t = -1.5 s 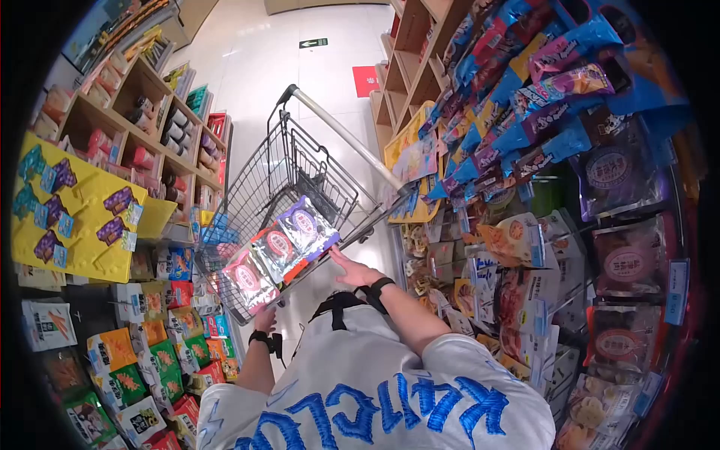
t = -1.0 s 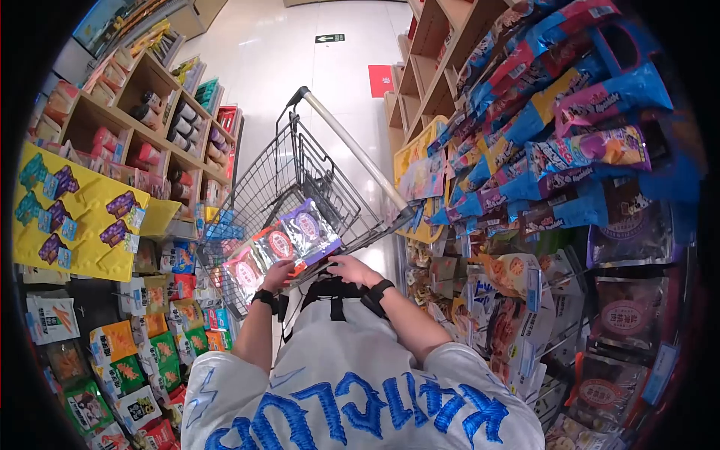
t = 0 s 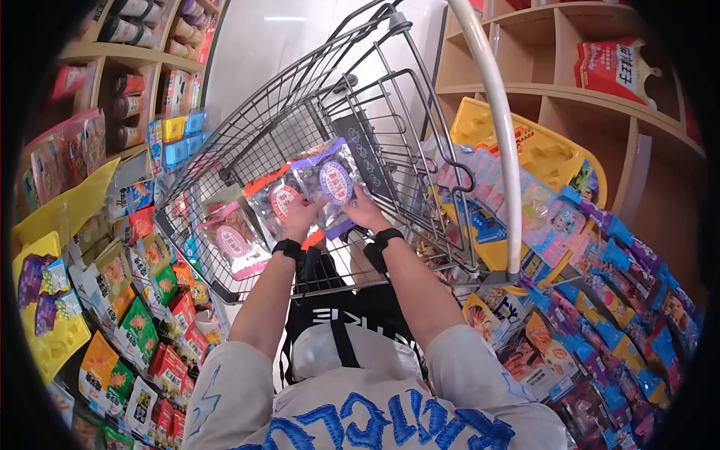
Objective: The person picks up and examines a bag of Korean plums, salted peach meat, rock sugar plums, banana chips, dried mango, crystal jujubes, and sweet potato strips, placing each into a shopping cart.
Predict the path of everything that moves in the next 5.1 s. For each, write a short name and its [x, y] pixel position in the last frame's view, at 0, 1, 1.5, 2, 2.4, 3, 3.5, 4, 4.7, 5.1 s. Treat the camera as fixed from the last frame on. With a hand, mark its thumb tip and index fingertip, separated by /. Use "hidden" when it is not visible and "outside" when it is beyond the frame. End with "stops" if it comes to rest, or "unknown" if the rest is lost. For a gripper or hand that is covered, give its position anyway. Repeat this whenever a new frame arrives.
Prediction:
purple-trimmed bag of Korean plums: [332, 187] [394, 337] [482, 423] [507, 424] [534, 406] [536, 410] [548, 407] [530, 412] [540, 420] [531, 414]
left hand: [326, 203]/[316, 200] [360, 336]/[369, 306] [439, 445]/[462, 425] [485, 449]/[505, 428] [516, 432]/[527, 417] [509, 431]/[532, 419] [503, 449]/[518, 426] [511, 437]/[517, 423] outside/[529, 437] [511, 438]/[528, 421]
right hand: [340, 205]/[356, 182] [421, 381]/[422, 362] outside/[483, 438] [485, 449]/[498, 438] [500, 444]/[513, 428] [505, 437]/[516, 426] [496, 447]/[513, 439] [497, 446]/[509, 434] outside/[517, 446] [507, 447]/[518, 439]

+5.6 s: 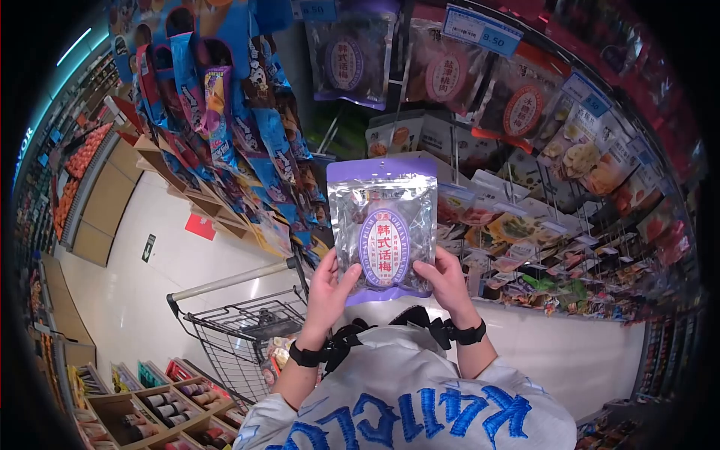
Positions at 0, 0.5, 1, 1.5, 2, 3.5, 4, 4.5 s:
purple-trimmed bag of Korean plums: [384, 231] [393, 285] [390, 224] [389, 240] [380, 239] [379, 163] [354, 122] [352, 93]
left hand: [358, 269]/[351, 245] [347, 260]/[357, 253] [359, 262]/[338, 232] [340, 262]/[347, 238] [322, 262]/[341, 235] [355, 219]/[365, 201] [351, 172]/[369, 162] [344, 141]/[363, 134]
right hand: [415, 265]/[411, 249] [424, 262]/[418, 251] [418, 256]/[431, 228] [431, 259]/[427, 239] [446, 255]/[419, 232] [435, 170]/[438, 146] [346, 55]/[345, 30] [340, 19]/outside

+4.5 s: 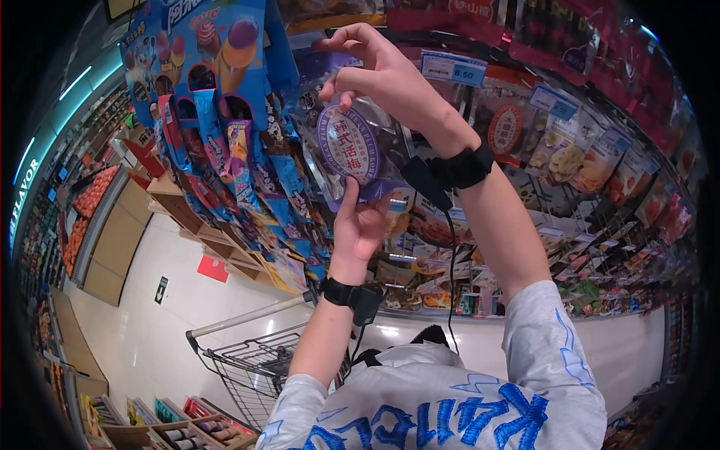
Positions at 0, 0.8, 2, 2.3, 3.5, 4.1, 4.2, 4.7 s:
purple-trimmed bag of Korean plums: [351, 137] [347, 130] [337, 118] stops
left hand: [348, 179]/[364, 172] [339, 167]/[353, 160] [364, 194]/[374, 183] [394, 232]/[401, 220] outside outside outside outside
right hand: [336, 79]/[331, 51] [342, 100]/[338, 66] [375, 175]/[388, 137] [413, 233]/[410, 199] [377, 439]/[367, 437] [333, 448]/[330, 447] [334, 442]/[333, 439] [341, 435]/[338, 431]

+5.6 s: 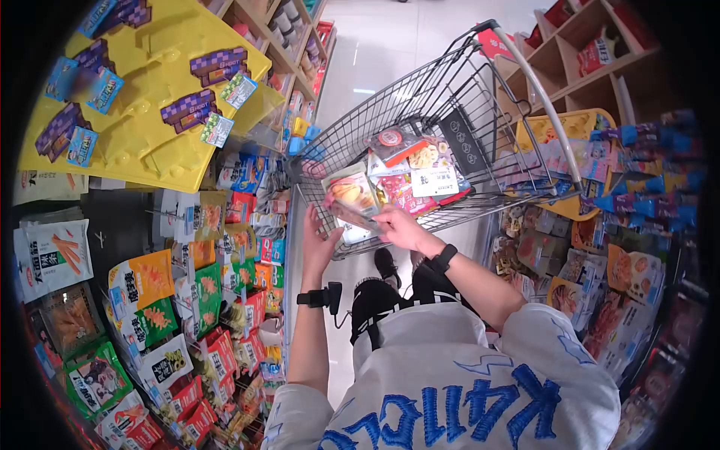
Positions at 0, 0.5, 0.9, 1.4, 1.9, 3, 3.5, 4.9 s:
pink-trimmed bag of salted peach: [354, 216] [455, 294] [572, 284] [612, 345] [621, 351] [626, 341] [633, 342] [623, 349]
left hand: [340, 228]/[314, 206] [439, 295]/[438, 279] [551, 307]/[556, 286] [601, 345]/[609, 324] [618, 345]/[620, 336] [625, 332]/[627, 331] [636, 326]/[633, 323] [634, 323]/[629, 325]
right hand: [384, 226]/[370, 220] [502, 300]/[501, 289] [585, 341]/[584, 325] [598, 378]/[603, 367] [607, 377]/[613, 367] [613, 367]/[613, 359] [612, 377]/[618, 366] [610, 365]/[609, 360]

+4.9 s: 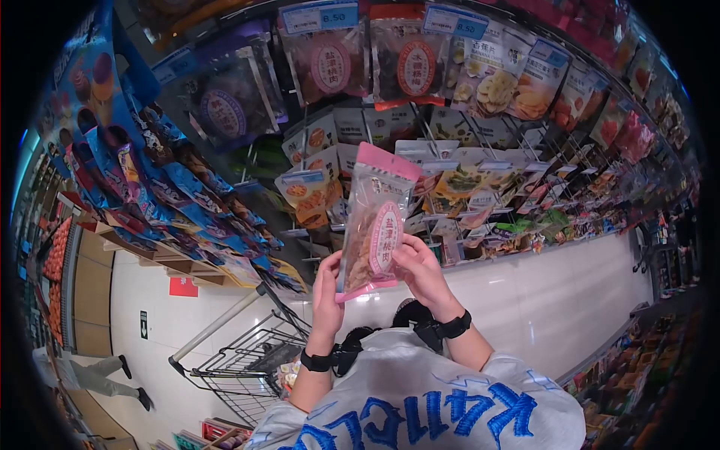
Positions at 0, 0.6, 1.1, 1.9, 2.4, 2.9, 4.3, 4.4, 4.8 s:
pink-trimmed bag of salted peach: [377, 223] [354, 224] [369, 275] [354, 232] [367, 258] [361, 244] [339, 184] [340, 173] [320, 127]
left hand: [331, 269]/[341, 251] [332, 268]/[321, 248] [334, 271]/[323, 258] [318, 269]/[307, 260] [313, 272]/[319, 260] [322, 277]/[318, 254] [330, 229]/[309, 223] [328, 215]/[307, 210] [306, 172]/[283, 167]
right hand: [397, 252]/[396, 235] [398, 249]/[396, 227] [394, 260]/[395, 243] [397, 260]/[411, 247] [424, 255]/[406, 242] [410, 266]/[398, 239] [384, 136]/[375, 122] [379, 98]/[367, 86] [382, 29]/[358, 27]

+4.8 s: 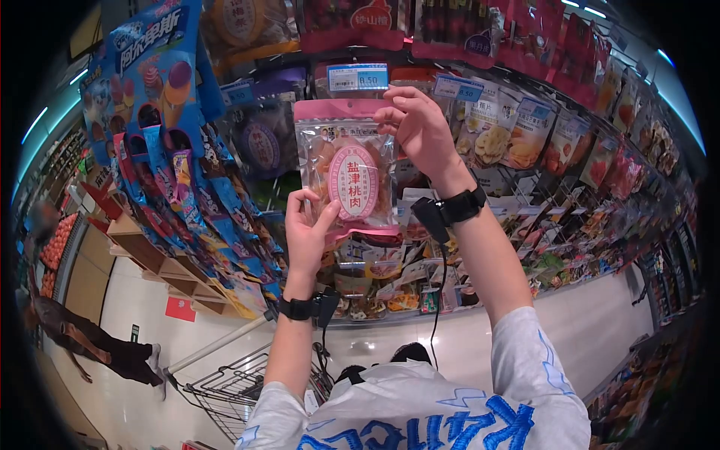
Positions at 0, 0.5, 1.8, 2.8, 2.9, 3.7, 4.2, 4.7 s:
pink-trimmed bag of salted peach: [348, 169] [353, 139] [356, 136] [352, 139] [352, 139] [352, 139] [352, 139] hidden
left hand: [336, 203]/[318, 197] [339, 170]/[323, 165] [349, 189]/[331, 178] [380, 358]/[372, 355] [374, 378]/[364, 374] outside outside [290, 446]/[297, 439]
right hand: [405, 97]/[388, 93] [437, 65]/[388, 89] [396, 182]/[404, 152] [412, 349]/[390, 334] [405, 373]/[385, 365] outside [286, 444]/[291, 444] [284, 426]/[289, 425]

